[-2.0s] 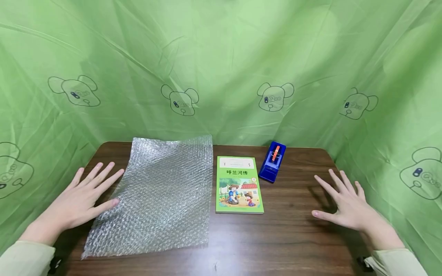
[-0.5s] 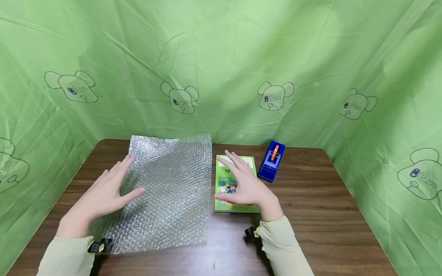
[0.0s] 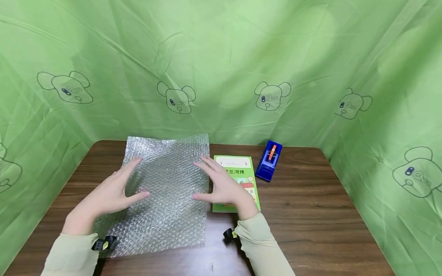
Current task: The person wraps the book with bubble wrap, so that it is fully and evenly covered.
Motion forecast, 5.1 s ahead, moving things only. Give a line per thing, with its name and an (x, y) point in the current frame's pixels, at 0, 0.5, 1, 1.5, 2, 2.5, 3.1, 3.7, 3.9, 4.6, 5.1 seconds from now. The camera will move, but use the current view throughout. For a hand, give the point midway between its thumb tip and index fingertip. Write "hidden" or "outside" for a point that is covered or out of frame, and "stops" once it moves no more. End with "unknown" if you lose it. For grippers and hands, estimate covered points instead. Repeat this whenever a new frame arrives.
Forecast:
left hand: (142, 175) (147, 186) (146, 199) (145, 199) (141, 197) (141, 195) (143, 195) (147, 196) (146, 196) (145, 197) (142, 191)
right hand: (192, 180) (185, 190) unknown

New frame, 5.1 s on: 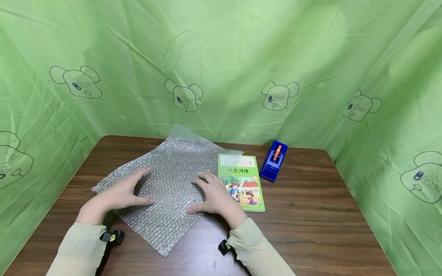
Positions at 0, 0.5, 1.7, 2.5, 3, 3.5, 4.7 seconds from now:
right hand: (188, 196) (188, 196) (192, 194) (194, 195) (210, 183) (245, 175) (254, 181)

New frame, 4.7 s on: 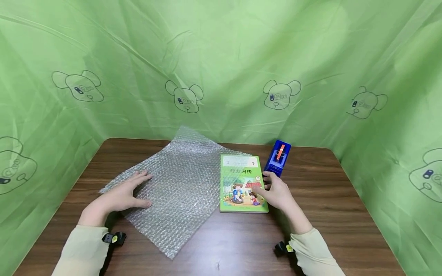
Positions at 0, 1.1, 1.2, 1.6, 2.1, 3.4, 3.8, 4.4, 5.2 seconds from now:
green illustrated book: (243, 183) (241, 184) (241, 184) (240, 183) (240, 183) (240, 182) (242, 181) (246, 181) (272, 166)
right hand: (257, 181) (255, 184) (255, 184) (254, 186) (254, 185) (255, 180) (255, 177) (260, 173) (289, 159)

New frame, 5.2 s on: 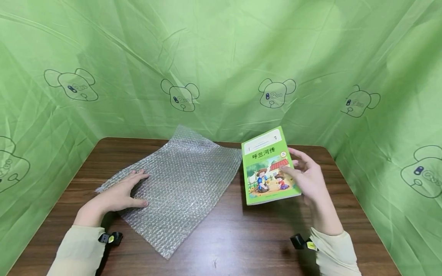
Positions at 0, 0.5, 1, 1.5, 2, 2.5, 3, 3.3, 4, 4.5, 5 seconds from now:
green illustrated book: (269, 166) (275, 161) (255, 161) (241, 168) (233, 170) (213, 174) (192, 171) (188, 175) (188, 178) (187, 178) (183, 181)
right hand: (285, 158) (293, 155) (274, 157) (259, 162) (250, 165) (230, 169) (209, 168) (205, 172) (205, 177) (204, 179) (199, 183)

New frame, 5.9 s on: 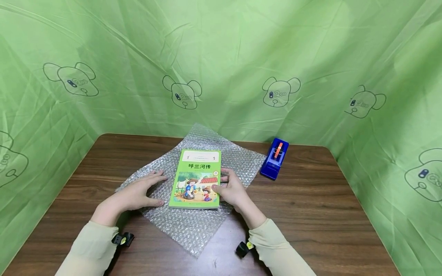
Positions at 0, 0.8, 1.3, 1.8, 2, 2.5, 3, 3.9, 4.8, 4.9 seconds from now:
right hand: (214, 179) (214, 180) (215, 179) (218, 178) (217, 179) (214, 183) (215, 184) (210, 198) stops

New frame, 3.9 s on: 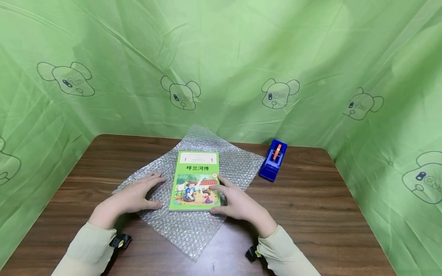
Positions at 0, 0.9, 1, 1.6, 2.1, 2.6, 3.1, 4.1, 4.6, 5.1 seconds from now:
left hand: (163, 193) (162, 193) (162, 193) (162, 193) (162, 194) (162, 193) (166, 185) (177, 199) stops
right hand: (208, 200) (208, 201) (209, 201) (208, 210) (207, 221) (210, 206) (211, 202) (208, 194) (211, 197) (211, 197)

